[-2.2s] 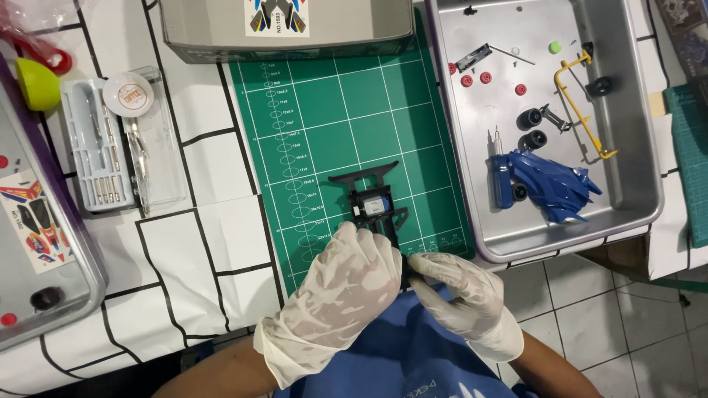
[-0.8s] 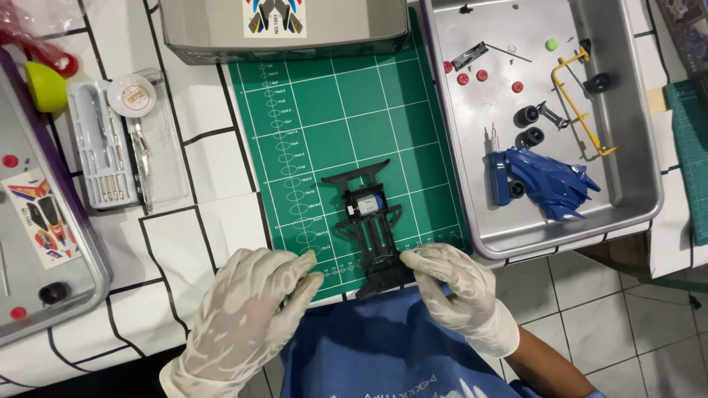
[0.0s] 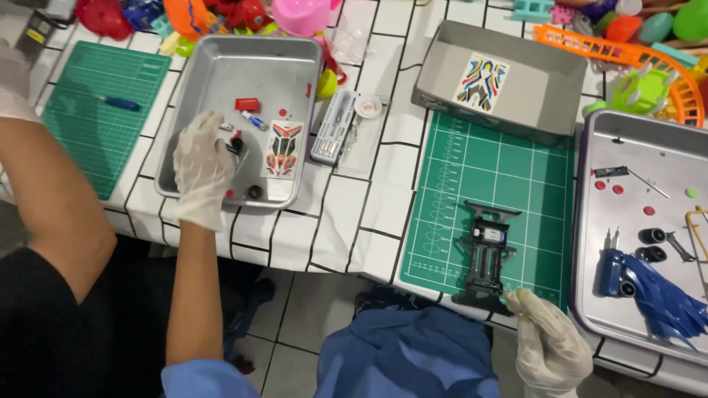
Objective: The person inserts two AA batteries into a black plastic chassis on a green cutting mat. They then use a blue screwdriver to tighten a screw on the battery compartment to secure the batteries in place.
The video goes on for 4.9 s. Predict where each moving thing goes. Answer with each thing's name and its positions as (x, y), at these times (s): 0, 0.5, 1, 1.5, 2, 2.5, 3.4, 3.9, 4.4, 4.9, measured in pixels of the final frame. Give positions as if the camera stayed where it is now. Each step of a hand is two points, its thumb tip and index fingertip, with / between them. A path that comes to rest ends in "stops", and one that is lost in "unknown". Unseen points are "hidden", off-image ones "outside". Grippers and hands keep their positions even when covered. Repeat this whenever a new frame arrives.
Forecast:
blue and white AA battery: (225, 127) (288, 164) (402, 229) (558, 301) (521, 272) (532, 254) (514, 226) (520, 224) (483, 216) (468, 224)
left hand: (220, 142)/(225, 120) (228, 119)/(222, 120) (392, 236)/(393, 214) (519, 352)/(521, 318) (505, 323)/(483, 318) (506, 312)/(520, 297) (488, 291)/(485, 276) (495, 311)/(490, 262) (450, 257)/(467, 247) (469, 261)/(458, 276)
right hand: (524, 305)/(525, 293) (542, 329)/(551, 297) (576, 321)/(610, 292) (538, 349)/(570, 324) (507, 325)/(537, 295) (518, 315)/(551, 279) (505, 261)/(534, 229) (505, 276)/(536, 239) (486, 292)/(489, 258) (497, 275)/(494, 252)

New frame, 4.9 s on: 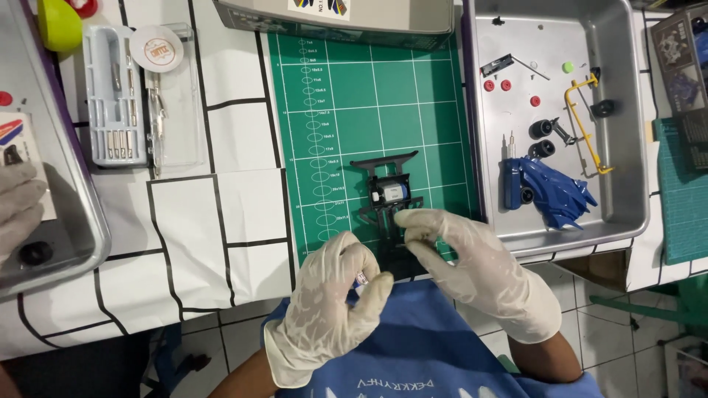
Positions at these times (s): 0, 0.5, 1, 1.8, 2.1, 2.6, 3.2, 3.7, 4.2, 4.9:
blue and white AA battery: (361, 282) hidden hidden hidden hidden hidden hidden hidden (385, 327) (430, 318)
left hand: (378, 270)/(370, 284) (384, 260)/(390, 239) (383, 254)/(390, 242) (383, 246)/(377, 253) (384, 245)/(378, 251) (380, 255)/(389, 235) (377, 257)/(391, 235) (376, 254)/(394, 235) (430, 308)/(406, 300) (441, 327)/(421, 319)
right hand: (412, 242)/(403, 219) (400, 251)/(401, 211) (419, 253)/(418, 238) (412, 246)/(401, 226) (411, 249)/(409, 235) (416, 249)/(427, 245) (433, 256)/(434, 259) (422, 252)/(434, 251) (415, 335)/(431, 320) (444, 331)/(463, 315)

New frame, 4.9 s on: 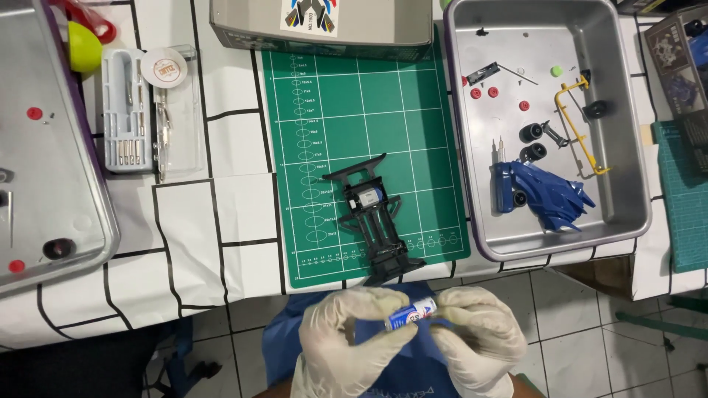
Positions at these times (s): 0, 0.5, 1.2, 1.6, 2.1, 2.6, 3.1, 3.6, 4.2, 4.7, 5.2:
blue and white AA battery: (410, 314) (413, 264) (390, 225) (387, 220) (386, 220) (408, 218) (398, 217) (385, 221) (387, 222) (385, 217) (381, 212)
left hand: (418, 321)/(396, 312) (413, 301)/(416, 285) (406, 288)/(353, 202) (400, 289)/(359, 206) (397, 280)/(379, 217) (398, 281)/(373, 212) (394, 280)/(373, 212) stops
right hand: (428, 329)/(446, 314) (420, 297)/(428, 271) (406, 241)/(397, 231) (396, 237)/(392, 232) (395, 238)/(385, 222) (420, 232)/(420, 186) (396, 219)/(400, 197) (386, 220)/(384, 196) (391, 218)/(379, 195) (386, 229)/(384, 196) (384, 223)/(379, 198)

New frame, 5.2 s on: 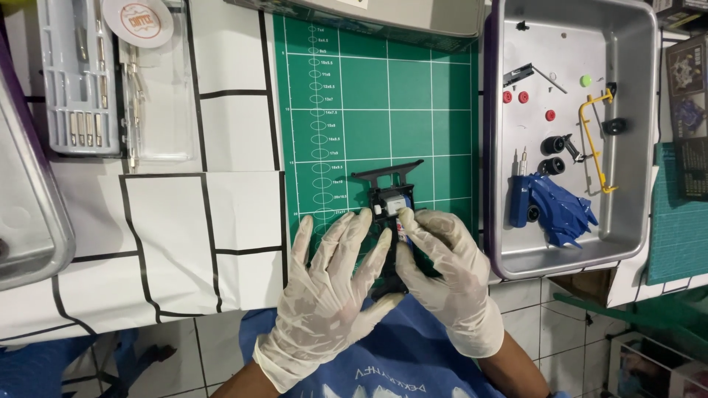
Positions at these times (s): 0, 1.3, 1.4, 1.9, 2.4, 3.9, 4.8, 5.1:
left hand: (407, 295)/(393, 228) (409, 293)/(390, 225) (410, 293)/(390, 226) (408, 288)/(391, 230) (410, 292)/(393, 232) (404, 297)/(398, 235) (400, 294)/(407, 236) (401, 297)/(410, 238)
right hand: (402, 241)/(406, 218) (410, 236)/(442, 237) (412, 235)/(442, 238) (404, 241)/(405, 228) (404, 242)/(409, 218) (404, 238)/(403, 227) (409, 231)/(431, 243) (409, 230)/(432, 240)

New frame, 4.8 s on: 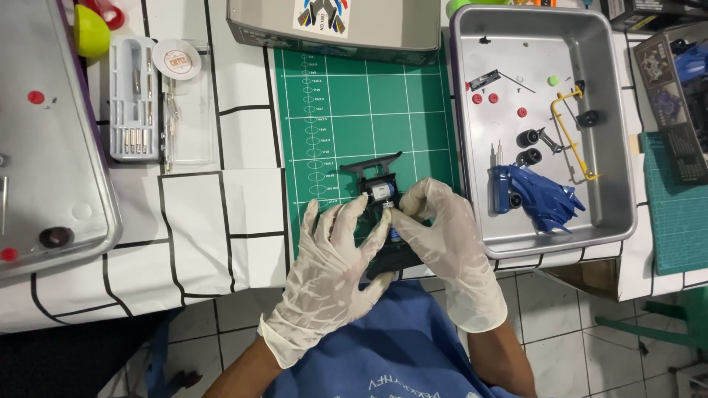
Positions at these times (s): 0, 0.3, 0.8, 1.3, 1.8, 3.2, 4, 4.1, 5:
left hand: (392, 270)/(389, 210) (394, 274)/(393, 213) (394, 272)/(398, 211) (395, 271)/(398, 209) (394, 269)/(397, 208) (396, 274)/(395, 215) (386, 278)/(369, 209) (364, 265)/(338, 208) (334, 241)/(305, 199)
right hand: (395, 210)/(413, 218) (394, 209)/(413, 215) (413, 240)/(423, 239) (412, 244)/(429, 246) (412, 239)/(430, 240) (415, 217)/(394, 196) (417, 206)/(409, 192) (406, 204)/(408, 186) (393, 200)/(403, 199)

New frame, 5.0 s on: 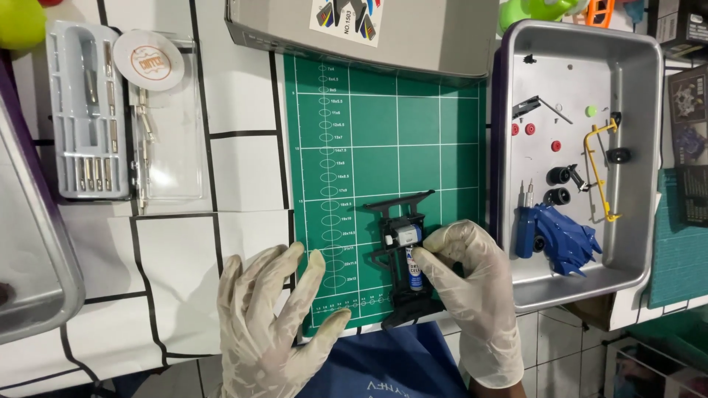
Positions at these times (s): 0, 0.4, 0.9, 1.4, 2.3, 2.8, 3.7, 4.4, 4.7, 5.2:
blue screwdriver: (524, 228) (524, 228) (524, 228) (524, 228) (524, 228) (524, 228) (480, 306) (463, 293) (461, 290) (558, 284)
left hand: (350, 305)/(319, 260) (369, 329)/(345, 278) (408, 343)/(392, 291) (418, 320)/(408, 301) (416, 325)/(425, 278) (419, 330)/(430, 278) (418, 328)/(412, 287) (416, 329)/(421, 279) (417, 327)/(424, 278) (418, 327)/(429, 275)
right hand: (415, 252)/(427, 252) (417, 255)/(422, 256) (418, 260)/(414, 256) (418, 260)/(416, 257) (439, 275)/(430, 256) (569, 243)/(570, 229) (483, 316)/(463, 293) (470, 297)/(450, 280) (464, 298)/(450, 279) (545, 284)/(577, 275)

